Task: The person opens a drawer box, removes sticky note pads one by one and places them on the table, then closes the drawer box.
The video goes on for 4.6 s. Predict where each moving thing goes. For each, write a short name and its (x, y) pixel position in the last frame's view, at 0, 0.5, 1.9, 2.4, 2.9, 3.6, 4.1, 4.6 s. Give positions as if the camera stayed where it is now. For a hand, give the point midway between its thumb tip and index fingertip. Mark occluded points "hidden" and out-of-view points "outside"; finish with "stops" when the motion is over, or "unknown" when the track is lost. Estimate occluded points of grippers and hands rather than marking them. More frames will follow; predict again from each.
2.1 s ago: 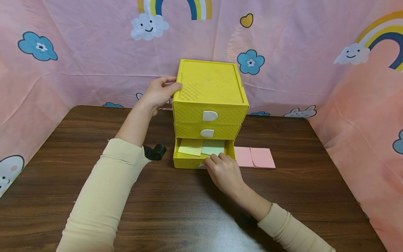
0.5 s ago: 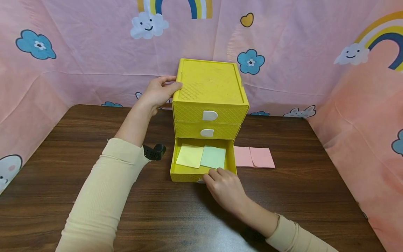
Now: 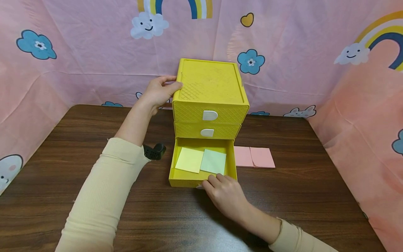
right hand: (201, 185) (200, 190) (201, 199) (202, 199) (202, 200) (200, 201) stops

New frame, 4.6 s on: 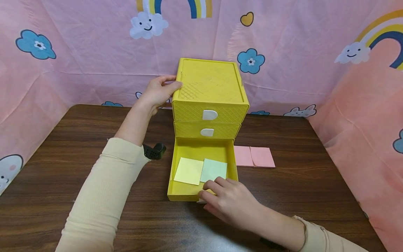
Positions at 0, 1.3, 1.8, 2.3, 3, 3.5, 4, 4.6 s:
right hand: (197, 200) (190, 176) (183, 171) stops

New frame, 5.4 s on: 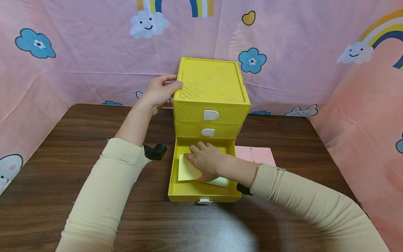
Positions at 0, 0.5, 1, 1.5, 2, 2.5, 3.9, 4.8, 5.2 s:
yellow sticky note pad: (191, 167) (195, 168) (203, 169) (213, 167) (224, 159) (234, 156) (259, 152) (271, 154) (276, 155)
right hand: (185, 169) (189, 169) (197, 171) (207, 168) (219, 160) (229, 158) (255, 154) (267, 156) (272, 156)

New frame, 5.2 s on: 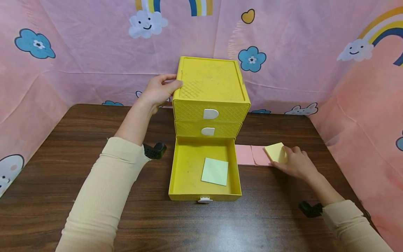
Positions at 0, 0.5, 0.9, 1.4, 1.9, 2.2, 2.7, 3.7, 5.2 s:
right hand: (272, 155) (277, 156) (278, 156) (276, 156) (277, 156) (278, 157) (278, 157) (276, 153) (250, 149)

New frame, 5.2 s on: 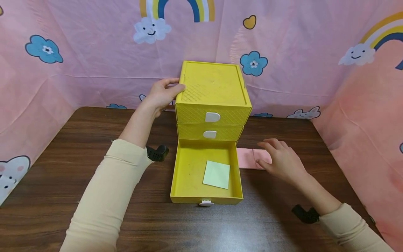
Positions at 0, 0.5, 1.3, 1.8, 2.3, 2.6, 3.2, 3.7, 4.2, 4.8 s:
right hand: (252, 152) (241, 156) (222, 160) (214, 162) (205, 164) (202, 165) (195, 170) (195, 172) (195, 174) (195, 175)

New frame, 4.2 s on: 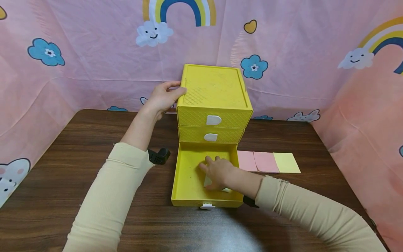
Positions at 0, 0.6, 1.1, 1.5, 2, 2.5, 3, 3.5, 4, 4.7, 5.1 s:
green sticky note pad: (217, 178) (217, 178) (217, 177) (215, 176) (215, 173) (218, 170) (225, 167) (238, 165) (252, 164) (267, 165) (276, 165)
right hand: (196, 177) (197, 178) (198, 177) (198, 175) (198, 173) (202, 169) (210, 165) (224, 162) (237, 158) (253, 157) (262, 158)

